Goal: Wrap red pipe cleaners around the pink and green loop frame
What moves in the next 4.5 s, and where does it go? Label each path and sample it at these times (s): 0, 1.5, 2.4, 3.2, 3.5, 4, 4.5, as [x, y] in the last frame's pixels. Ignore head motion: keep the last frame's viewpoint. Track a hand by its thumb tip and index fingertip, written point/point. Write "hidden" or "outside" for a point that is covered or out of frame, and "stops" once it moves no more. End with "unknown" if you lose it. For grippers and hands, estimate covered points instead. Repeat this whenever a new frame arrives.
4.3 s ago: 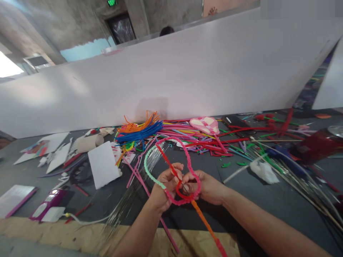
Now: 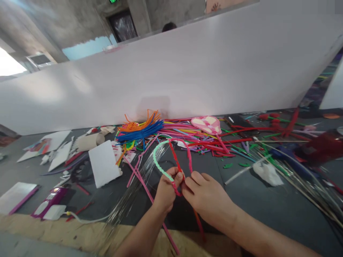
pink and green pipe cleaner loop frame with red and orange stem: [178, 171] [183, 183] [176, 171] [174, 168] [176, 166] [180, 167] [176, 167]
left hand: [183, 172]/[183, 176] [187, 187]/[186, 189] [181, 172]/[180, 175] [181, 173]/[181, 172] [185, 173]/[184, 174] [186, 173]/[181, 182] [183, 170]/[179, 178]
right hand: [186, 190]/[182, 186] [190, 197]/[187, 201] [193, 176]/[190, 181] [190, 167]/[190, 169] [191, 171]/[187, 170] [189, 177]/[186, 180] [185, 184]/[182, 185]

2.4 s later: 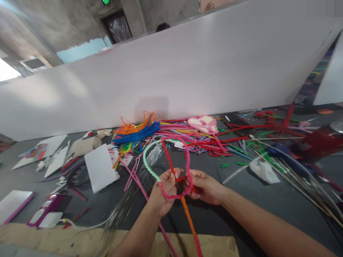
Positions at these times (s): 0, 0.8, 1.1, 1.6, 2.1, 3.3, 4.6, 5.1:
pink and green pipe cleaner loop frame with red and orange stem: [173, 173] [171, 170] [173, 169] [177, 169] [173, 170] [180, 186] [176, 170] [177, 171]
left hand: [178, 175]/[177, 177] [178, 175]/[177, 175] [181, 175]/[181, 176] [183, 176]/[178, 184] [180, 172]/[177, 180] [190, 204]/[185, 200] [183, 175]/[184, 177] [184, 176]/[185, 182]
right hand: [189, 178]/[187, 183] [187, 168]/[187, 171] [188, 173]/[184, 172] [186, 179]/[184, 182] [182, 186]/[179, 187] [193, 221]/[181, 227] [181, 188]/[186, 189] [182, 189]/[184, 190]

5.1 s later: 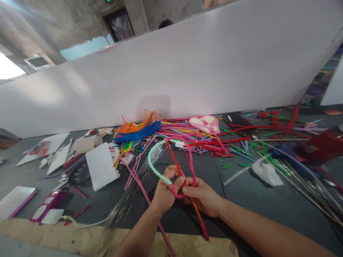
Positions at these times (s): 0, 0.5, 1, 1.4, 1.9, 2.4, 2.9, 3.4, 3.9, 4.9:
pink and green pipe cleaner loop frame with red and orange stem: [177, 171] [169, 167] [175, 171] [171, 169] [176, 177] [173, 173] [167, 166] [172, 170] [172, 170] [168, 168]
left hand: [184, 177]/[186, 183] [176, 169]/[176, 174] [181, 173]/[180, 180] [179, 172]/[178, 176] [184, 184]/[180, 186] [180, 179]/[178, 180] [176, 170]/[175, 171] [183, 175]/[183, 180] [182, 175]/[182, 181] [178, 173]/[180, 175]
right hand: [182, 190]/[184, 190] [183, 186]/[182, 183] [188, 181]/[188, 186] [187, 185]/[184, 185] [183, 201]/[182, 200] [189, 170]/[191, 175] [193, 164]/[191, 160] [187, 179]/[186, 182] [188, 180]/[186, 183] [190, 176]/[183, 174]

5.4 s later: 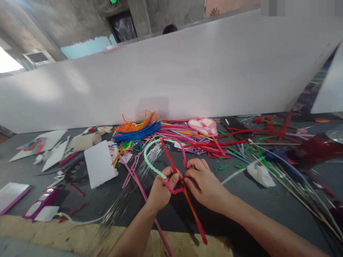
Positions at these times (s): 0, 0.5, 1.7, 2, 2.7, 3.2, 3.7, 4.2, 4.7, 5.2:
pink and green pipe cleaner loop frame with red and orange stem: [172, 168] [170, 167] [176, 177] [177, 175] [172, 168] [169, 172] [172, 169] [171, 168] [172, 170] [178, 167]
left hand: [179, 173]/[181, 177] [177, 170]/[177, 177] [185, 185]/[182, 185] [185, 183]/[182, 184] [178, 172]/[178, 176] [182, 177]/[181, 175] [178, 174]/[180, 176] [181, 177]/[180, 177] [185, 181]/[182, 184] [184, 179]/[183, 179]
right hand: [188, 178]/[186, 182] [185, 180]/[182, 184] [183, 199]/[185, 199] [181, 192]/[186, 193] [187, 179]/[186, 183] [187, 174]/[187, 178] [186, 181]/[185, 182] [186, 181]/[186, 183] [187, 178]/[184, 181] [185, 179]/[183, 183]

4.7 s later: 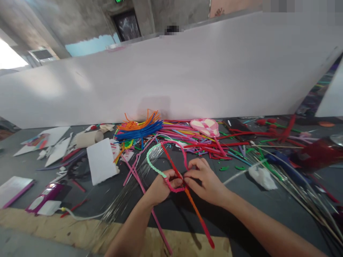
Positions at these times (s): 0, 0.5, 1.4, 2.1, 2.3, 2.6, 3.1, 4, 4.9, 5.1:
pink and green pipe cleaner loop frame with red and orange stem: [174, 169] [179, 167] [170, 166] [172, 166] [172, 166] [171, 165] [166, 163] [168, 166] [172, 166] [168, 164]
left hand: [186, 181]/[183, 183] [186, 179]/[184, 178] [183, 175]/[180, 176] [182, 176]/[181, 178] [184, 176]/[181, 180] [183, 175]/[179, 179] [177, 170]/[177, 173] [177, 173]/[176, 175] [181, 173]/[180, 175] [179, 170]/[178, 173]
right hand: [188, 178]/[185, 181] [186, 179]/[184, 182] [184, 172]/[190, 181] [187, 175]/[184, 178] [187, 174]/[187, 180] [184, 182]/[181, 185] [187, 178]/[182, 179] [194, 165]/[192, 166] [186, 180]/[187, 181] [188, 170]/[187, 171]

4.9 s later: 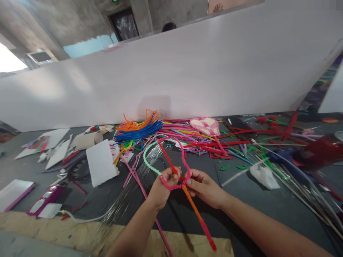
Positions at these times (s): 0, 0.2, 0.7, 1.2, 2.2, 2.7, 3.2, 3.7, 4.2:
pink and green pipe cleaner loop frame with red and orange stem: [172, 167] [168, 165] [170, 167] [170, 166] [174, 169] [166, 165] [174, 176] [170, 167] [168, 167]
left hand: [181, 174]/[180, 176] [179, 171]/[178, 173] [182, 176]/[184, 180] [181, 173]/[181, 178] [188, 179]/[184, 183] [176, 171]/[176, 174] [186, 188]/[182, 190] [179, 174]/[180, 178] [180, 173]/[180, 175]
right hand: [186, 181]/[187, 182] [187, 171]/[187, 171] [189, 180]/[185, 182] [186, 180]/[188, 187] [185, 191]/[183, 192] [189, 168]/[188, 171] [185, 201]/[185, 200] [186, 179]/[190, 184] [189, 177]/[183, 177]

